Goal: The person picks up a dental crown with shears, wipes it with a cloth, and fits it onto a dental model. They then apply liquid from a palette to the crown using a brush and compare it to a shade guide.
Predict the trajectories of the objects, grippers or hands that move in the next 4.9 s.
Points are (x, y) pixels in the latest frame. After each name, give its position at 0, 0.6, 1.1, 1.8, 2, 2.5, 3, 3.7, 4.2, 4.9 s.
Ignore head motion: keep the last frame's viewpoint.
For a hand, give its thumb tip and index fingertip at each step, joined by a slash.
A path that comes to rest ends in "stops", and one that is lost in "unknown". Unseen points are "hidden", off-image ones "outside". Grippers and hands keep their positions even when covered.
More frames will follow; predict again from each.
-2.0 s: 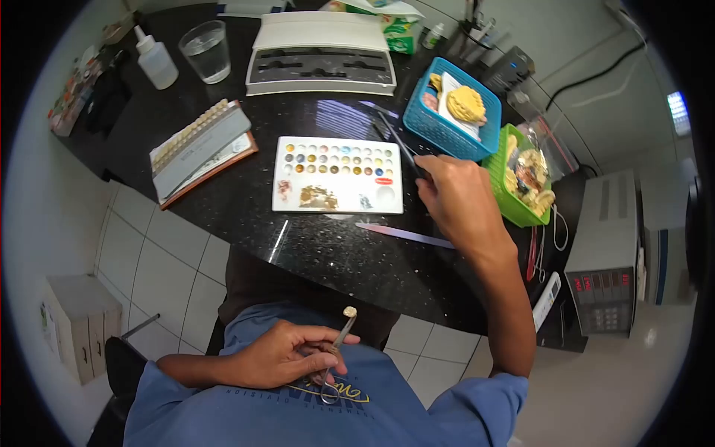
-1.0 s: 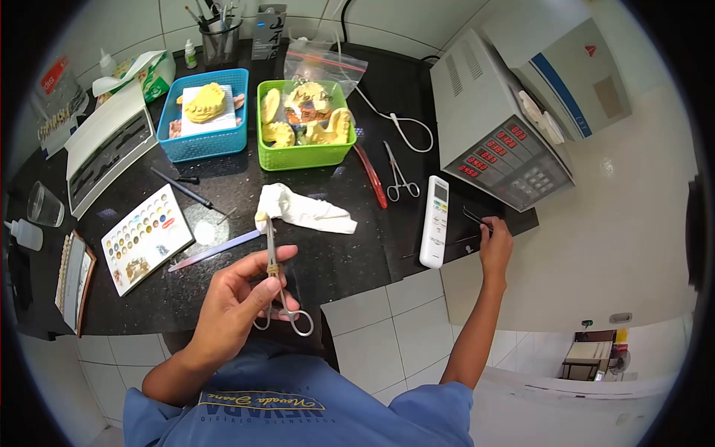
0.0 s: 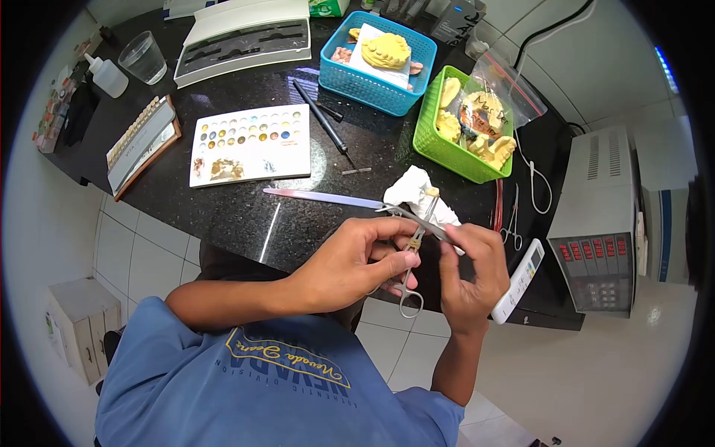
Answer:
steel forceps with rubber band: (414, 242) (386, 229) (381, 232) (379, 230) (377, 232) (379, 231) (382, 240) (381, 233) stops
single dental crown: (432, 191) (422, 189) (419, 194) (418, 194) (418, 196) (468, 169) (666, 271) hidden hidden hidden
long metal tweezers: (430, 228) (487, 227) (472, 218) (468, 210) (468, 208) (510, 191) (675, 298) (663, 281) stops
left hand: (418, 258)/(430, 239) (377, 241)/(395, 217) (372, 243)/(388, 220) (372, 240)/(380, 224) (367, 246)/(365, 235) (365, 243)/(358, 236) (370, 253)/(367, 245) (367, 246)/(365, 240) stops
right hand: (448, 242)/(455, 228) (499, 246)/(508, 223) (494, 240)/(495, 208) (498, 229)/(493, 200) (493, 222)/(487, 198) (526, 210)/(525, 195) (675, 305)/(677, 300) (663, 291)/(663, 288) stops

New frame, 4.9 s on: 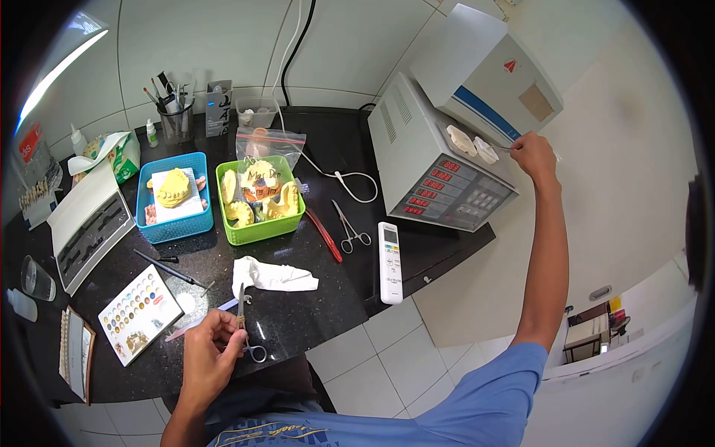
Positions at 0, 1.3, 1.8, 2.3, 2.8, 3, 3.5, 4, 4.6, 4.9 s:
steel forceps with rubber band: (241, 320) (245, 330) (234, 331) (189, 343) (164, 338) (168, 320) (182, 300) (178, 300) stops
long metal tweezers: (509, 150) (361, 276) (352, 288) (335, 299) stops
yellow partial dental model: hidden hidden hidden (227, 193) (228, 194) (228, 230) (205, 291) (203, 294) stops
left hand: (240, 334)/(235, 332) (242, 339)/(240, 327) (236, 341)/(237, 333) (193, 350)/(197, 343) (173, 331)/(185, 324) (183, 312)/(184, 292) (203, 302)/(203, 290) (194, 298)/(197, 289) stops
right hand: (518, 153)/(518, 150) (372, 286)/(374, 281) (365, 285)/(367, 276) (228, 197)/(227, 186) (247, 195)/(244, 187) (248, 228)/(245, 218) (227, 284)/(219, 270) stops

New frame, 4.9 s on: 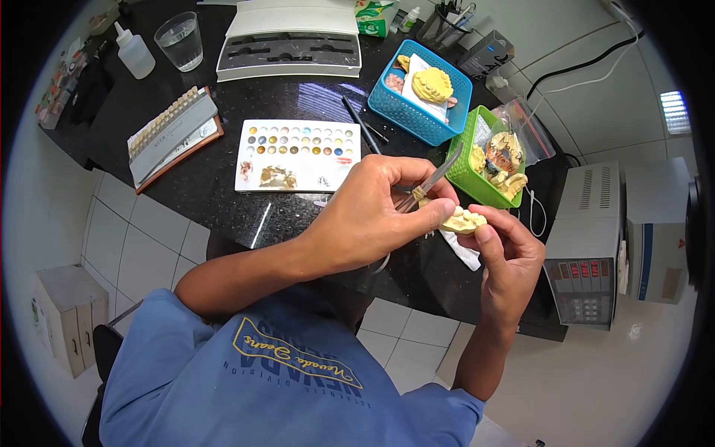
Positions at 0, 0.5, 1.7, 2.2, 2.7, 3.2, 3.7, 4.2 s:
steel forceps with rubber band: (418, 193) (415, 193) (364, 221) (373, 246) (389, 241) (392, 246) (372, 236) (401, 224)
yellow partial dental model: (459, 220) (457, 224) (494, 138) (483, 139) stops
two-tooth dental bridge: (456, 211) (453, 214) (408, 232) (412, 267) (429, 259) (432, 270) (418, 255) (446, 234)
red toothbrush: (507, 240) (507, 240) (507, 240) (507, 240) (545, 223) (469, 304) (502, 272) (484, 242)
left hand: (450, 209)/(447, 208) (444, 203)/(446, 210) (408, 237)/(410, 221) (410, 270)/(408, 265) (426, 255)/(428, 254) (433, 269)/(438, 267) (419, 255)/(420, 253) (442, 232)/(444, 225)
right hand: (479, 225)/(474, 207) (481, 227)/(474, 210) (508, 149)/(508, 138) (560, 239)/(558, 236) (542, 247)/(545, 236) (487, 309)/(493, 291) (502, 286)/(504, 273) (408, 289)/(418, 273)

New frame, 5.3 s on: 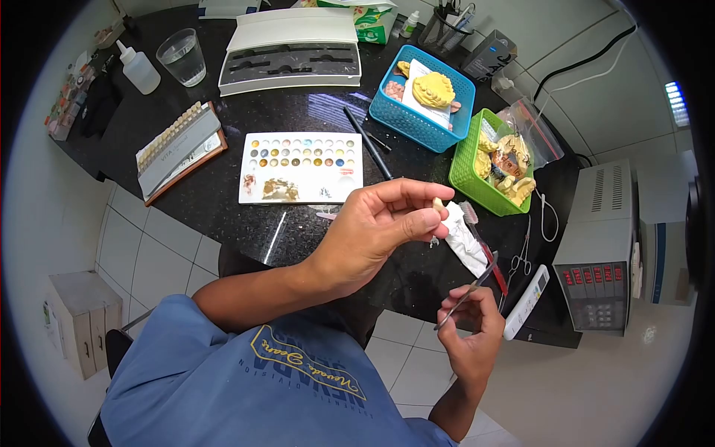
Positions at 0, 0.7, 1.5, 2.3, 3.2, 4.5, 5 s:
steel forceps with rubber band: (471, 289) (455, 270) (442, 274) (423, 218) (405, 227) (414, 245) (411, 244)
two-tooth dental bridge: (439, 207) (441, 227) (454, 225) (445, 171) (434, 182) (441, 206) (439, 203)
clear zip bag: (533, 132) (533, 132) (533, 132) (533, 132) (531, 160) (548, 178) (548, 178)
left hand: (434, 213)/(444, 193) (430, 234)/(445, 218) (436, 251)/(457, 208) (433, 204)/(447, 214) (414, 213)/(436, 215) (421, 237)/(443, 240) (421, 235)/(439, 241)
right hand: (442, 314)/(455, 292) (435, 305)/(461, 271) (416, 328)/(409, 292) (532, 180)/(529, 166) (505, 138)/(510, 134) (559, 123)/(557, 117) (574, 132)/(570, 125)

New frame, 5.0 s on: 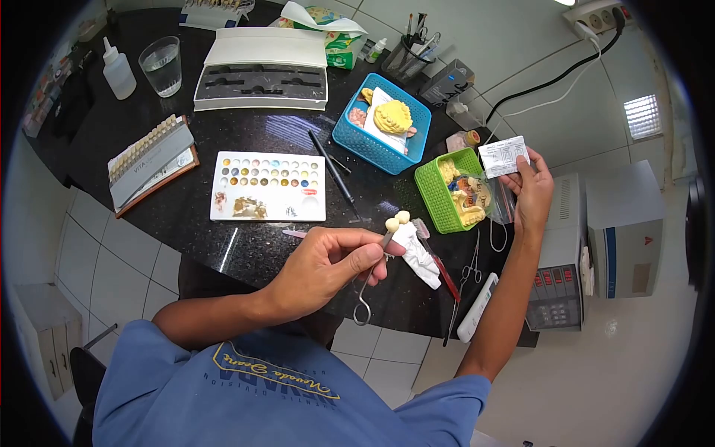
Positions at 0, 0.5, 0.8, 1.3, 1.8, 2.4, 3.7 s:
black fine-tipped brush: (332, 168) (332, 168) (332, 168) (352, 160) (289, 161) (269, 160) (374, 214)
steel forceps with rubber band: (374, 257) (339, 284) (295, 314) (250, 315) (238, 304) (234, 302) (243, 298)
two-tooth dental bridge: (398, 221) (357, 241) (310, 280) (260, 283) (237, 278) (236, 279) (237, 269)
white paper slip: (504, 156) (466, 165) (466, 165) (466, 165) hidden hidden hidden
left hand: (384, 249)/(398, 254) (344, 270)/(361, 277) (297, 302)/(315, 302) (251, 303)/(266, 304) (235, 294)/(248, 293) (230, 291)/(245, 292) (237, 287)/(249, 290)
right hand: (522, 155)/(519, 148) (526, 170)/(530, 160) (418, 199)/(419, 189) (357, 188)/(359, 170) (250, 166)/(255, 162) (233, 169)/(238, 167) (343, 207)/(346, 203)

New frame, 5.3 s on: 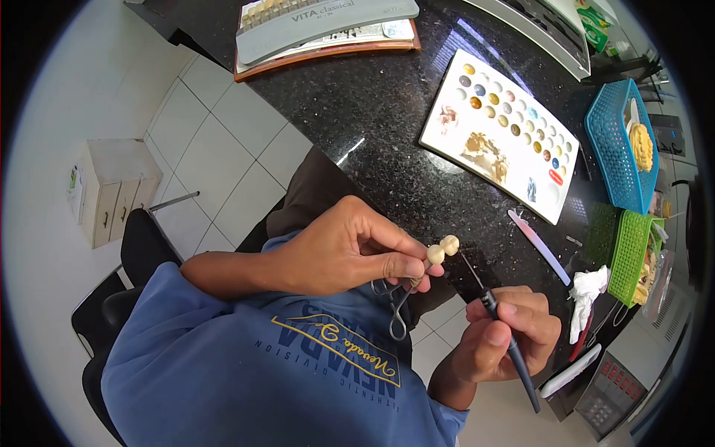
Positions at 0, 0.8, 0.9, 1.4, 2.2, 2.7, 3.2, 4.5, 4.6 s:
black fine-tipped brush: (505, 334) (502, 333) (505, 332) (503, 331) (507, 337) (606, 267) (606, 282) (507, 330) (507, 329)
right hand: (488, 324)/(505, 306) (489, 323)/(506, 303) (488, 322)/(506, 303) (481, 320)/(503, 302) (501, 329)/(522, 309) (587, 237)/(592, 229) (593, 259)/(599, 248) (488, 320)/(505, 295) (488, 321)/(504, 295)

